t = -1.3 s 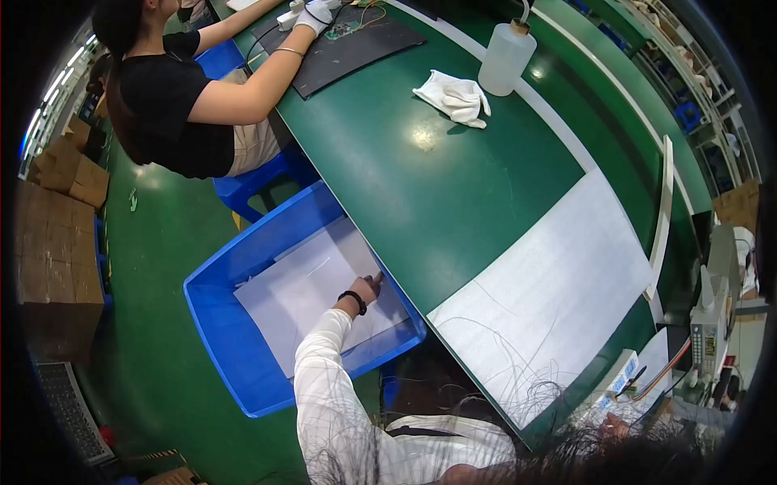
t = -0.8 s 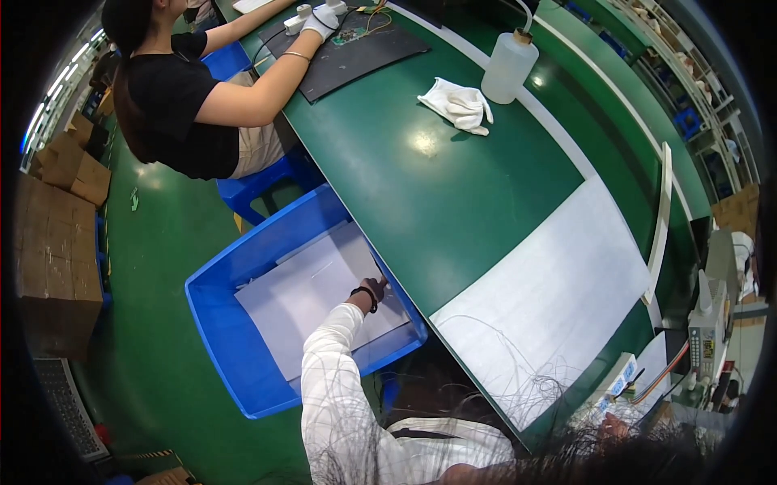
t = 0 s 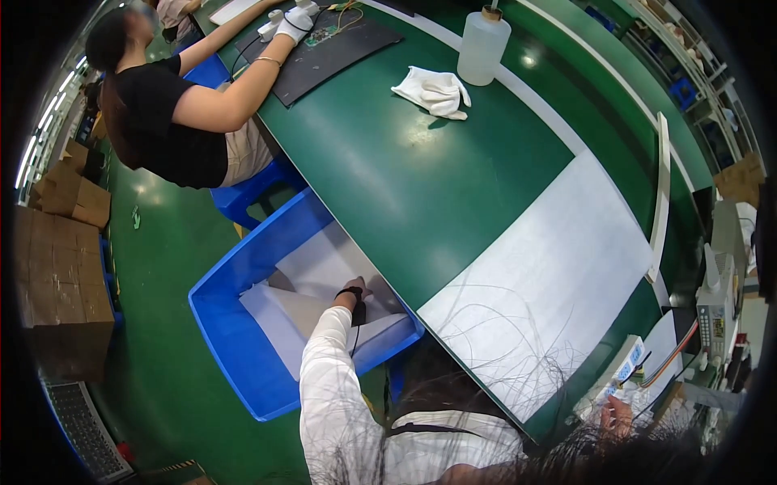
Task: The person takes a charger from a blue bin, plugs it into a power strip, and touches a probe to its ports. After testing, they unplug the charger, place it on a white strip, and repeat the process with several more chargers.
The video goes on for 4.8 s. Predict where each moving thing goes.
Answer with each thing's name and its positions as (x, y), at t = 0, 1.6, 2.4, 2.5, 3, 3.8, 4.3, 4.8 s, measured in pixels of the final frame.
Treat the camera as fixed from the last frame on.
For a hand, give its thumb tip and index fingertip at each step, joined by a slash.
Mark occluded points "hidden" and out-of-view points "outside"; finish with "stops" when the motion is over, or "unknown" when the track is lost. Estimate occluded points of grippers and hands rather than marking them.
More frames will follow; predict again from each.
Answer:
white USB charger: hidden hidden (631, 339) (624, 316) (629, 349) (642, 317) (639, 346) (629, 351)
yellow USB test probe with black cable: hidden (593, 358) (594, 368) (583, 359) (637, 385) (641, 390) (641, 382) (648, 357)
left hand: (369, 287)/(363, 287) (506, 301)/(525, 303) (619, 355)/(638, 321) (617, 331)/(632, 299) (621, 354)/(638, 339) (642, 320)/(652, 298) (631, 356)/(646, 339) (619, 359)/(638, 344)
right hand: (603, 409)/(612, 396) (616, 460)/(626, 457) (612, 383)/(628, 372) (601, 377)/(612, 366) (660, 394)/(658, 387) (655, 398)/(659, 389) (654, 389)/(655, 381) (651, 366)/(653, 361)

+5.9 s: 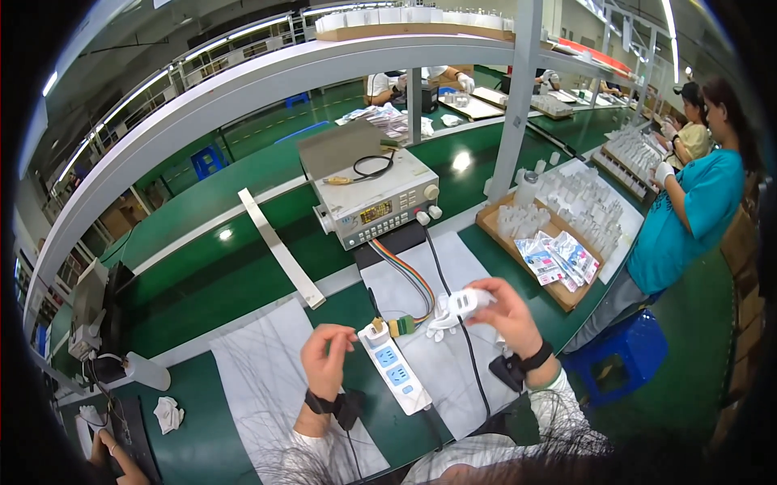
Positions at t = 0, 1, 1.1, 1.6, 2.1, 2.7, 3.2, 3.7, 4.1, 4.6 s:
white USB charger: (376, 333) (376, 333) (376, 333) (379, 329) (376, 330) (323, 262) (346, 249) (346, 249) (346, 249) hidden
white USB charger: (469, 302) (400, 367) stops
white USB charger: (511, 331) (511, 331) (511, 331) (511, 331) (511, 331) (510, 330) (458, 344) (357, 322) (359, 313) (458, 347)
yellow USB test probe with black cable: (378, 324) (378, 324) (378, 324) (407, 298) (407, 369) stops
left hand: (341, 334)/(346, 330) (392, 377)/(388, 355) (381, 365)/(376, 344) (382, 345)/(374, 322) (380, 345)/(372, 320) (324, 272)/(318, 258) (385, 366)/(380, 342) (364, 338)/(350, 313) (360, 324)/(355, 300) (427, 351)/(437, 321)
right hand: (478, 312)/(475, 283) (420, 334)/(410, 314) (400, 329)/(393, 314) (406, 305)/(397, 301) (409, 373)/(401, 366) (506, 339)/(513, 306) (457, 365)/(458, 325) (433, 379)/(442, 331) (453, 356)/(454, 317) (453, 364)/(450, 319)

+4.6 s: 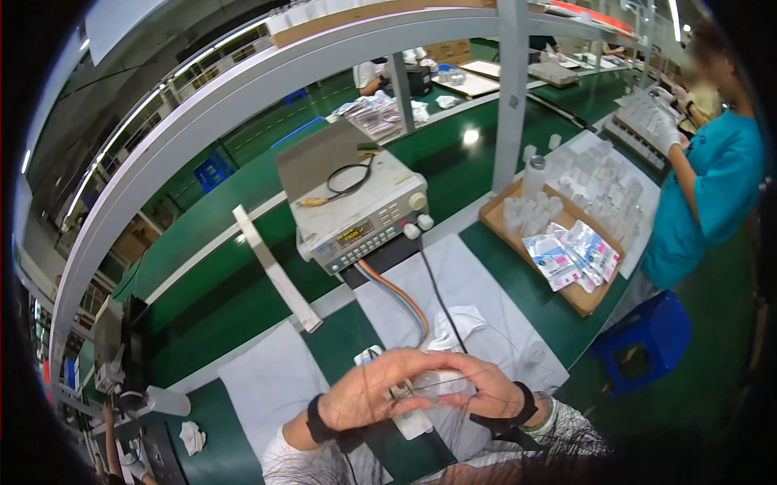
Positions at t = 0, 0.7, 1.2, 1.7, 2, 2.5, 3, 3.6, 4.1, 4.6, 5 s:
white USB charger: hidden hidden (290, 337) (357, 349) (374, 356) stops
white USB charger: (447, 386) (518, 319) (504, 322) (501, 317) (507, 327) (516, 347) stops
left hand: (415, 388)/(424, 359) (339, 284)/(338, 268) (301, 342)/(289, 321) (367, 355)/(354, 336) (380, 365)/(376, 343) (408, 409)/(401, 383) stops
right hand: (444, 400)/(440, 352) (520, 330)/(519, 312) (515, 320)/(505, 314) (505, 330)/(502, 317) (493, 343)/(491, 322) (405, 401)/(398, 392) stops

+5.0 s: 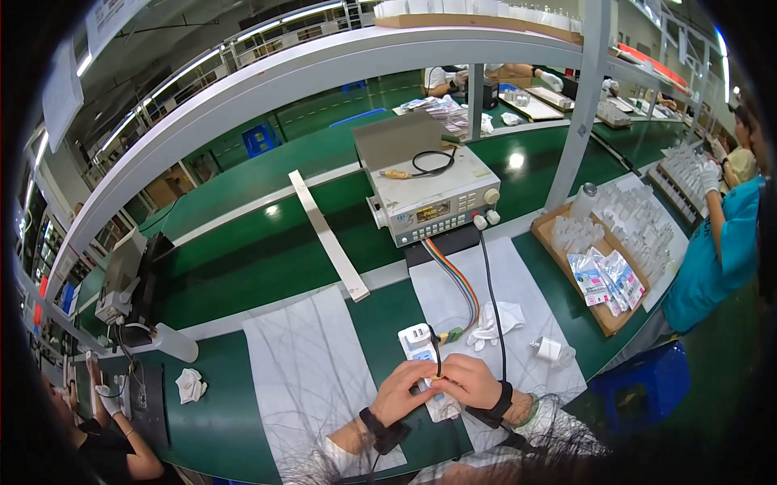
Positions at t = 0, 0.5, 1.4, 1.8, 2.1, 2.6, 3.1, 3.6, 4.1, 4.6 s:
white USB charger: (433, 383) (437, 376) (371, 248) (400, 253) (400, 253) hidden hidden hidden hidden hidden
white USB charger: (567, 355) (567, 355) (567, 355) (570, 354) (455, 392) (395, 382) (440, 396) (432, 396) (424, 371) (436, 379)
yellow USB test probe with black cable: (438, 378) (424, 318) (420, 327) stops
left hand: (438, 390)/(435, 366) (441, 390)/(441, 364) (365, 258)/(360, 237) (328, 317)/(329, 304) (425, 422)/(428, 372) (438, 401)/(430, 366) (434, 414)/(426, 387) (429, 411)/(420, 381) (429, 387)/(426, 361) (435, 390)/(437, 365)
right hand: (435, 383)/(432, 372) (424, 327)/(420, 320) (571, 357)/(583, 327) (562, 369)/(570, 341) (460, 405)/(460, 377) (455, 408)/(460, 378) (460, 410)/(455, 390) (453, 410)/(451, 377) (471, 393)/(470, 363) (468, 378)/(466, 350)

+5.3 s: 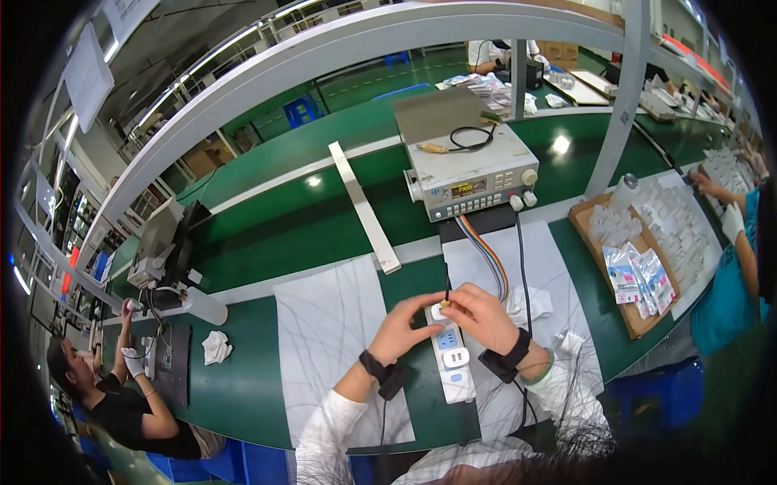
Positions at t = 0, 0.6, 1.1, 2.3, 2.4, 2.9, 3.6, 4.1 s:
white USB charger: (439, 312) (443, 311) (438, 315) (437, 313) (437, 314) (444, 308) (411, 262) (409, 226)
yellow USB test probe with black cable: (446, 304) (445, 299) (440, 307) (439, 305) (439, 306) (467, 319) (467, 355) (456, 357)
left hand: (439, 329)/(433, 303) (444, 326)/(440, 303) (440, 326)/(434, 299) (440, 325)/(434, 297) (440, 326)/(435, 297) (442, 326)/(439, 303) (417, 279)/(407, 254) (409, 236)/(406, 221)
right hand: (450, 311)/(445, 297) (445, 305)/(447, 298) (439, 314)/(441, 302) (439, 313)/(441, 300) (439, 313)/(440, 301) (468, 319)/(461, 309) (465, 363)/(463, 348) (568, 345)/(580, 316)

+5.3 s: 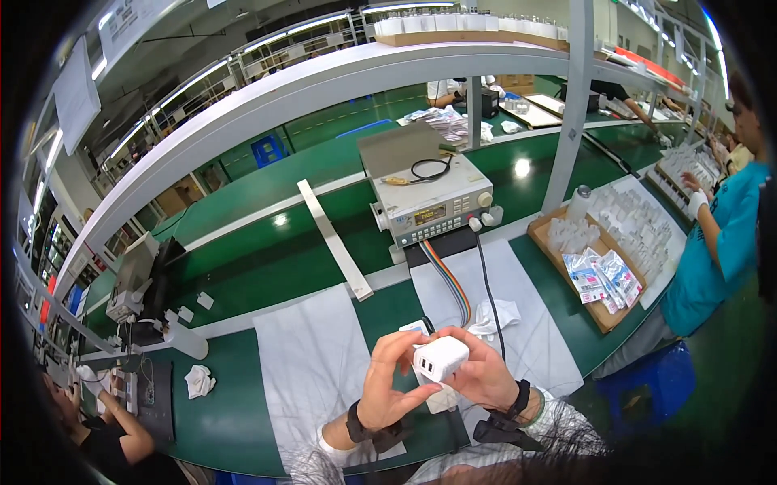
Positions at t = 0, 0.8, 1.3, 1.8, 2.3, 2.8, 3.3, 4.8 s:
white USB charger: (441, 358) (410, 327) (416, 330) stops
white USB charger: (433, 368) (433, 368) (430, 372) (432, 372) (429, 373) (431, 375) (429, 374) (380, 296)
yellow USB test probe with black cable: (434, 370) (434, 370) (436, 370) (438, 369) (436, 370) (436, 370) (436, 370) (425, 321)
left hand: (437, 387)/(415, 340) (405, 339)/(410, 316) (433, 382)/(435, 354) (440, 385)/(441, 355) (437, 386)/(439, 360) (435, 387)/(437, 363) (437, 386)/(435, 359) (387, 313)/(379, 277)
right hand: (461, 367)/(443, 330) (482, 351)/(489, 318) (443, 368)/(437, 356) (438, 364)/(437, 360) (427, 375)/(432, 366) (427, 378)/(431, 366) (428, 379)/(427, 366) (424, 327)/(421, 319)

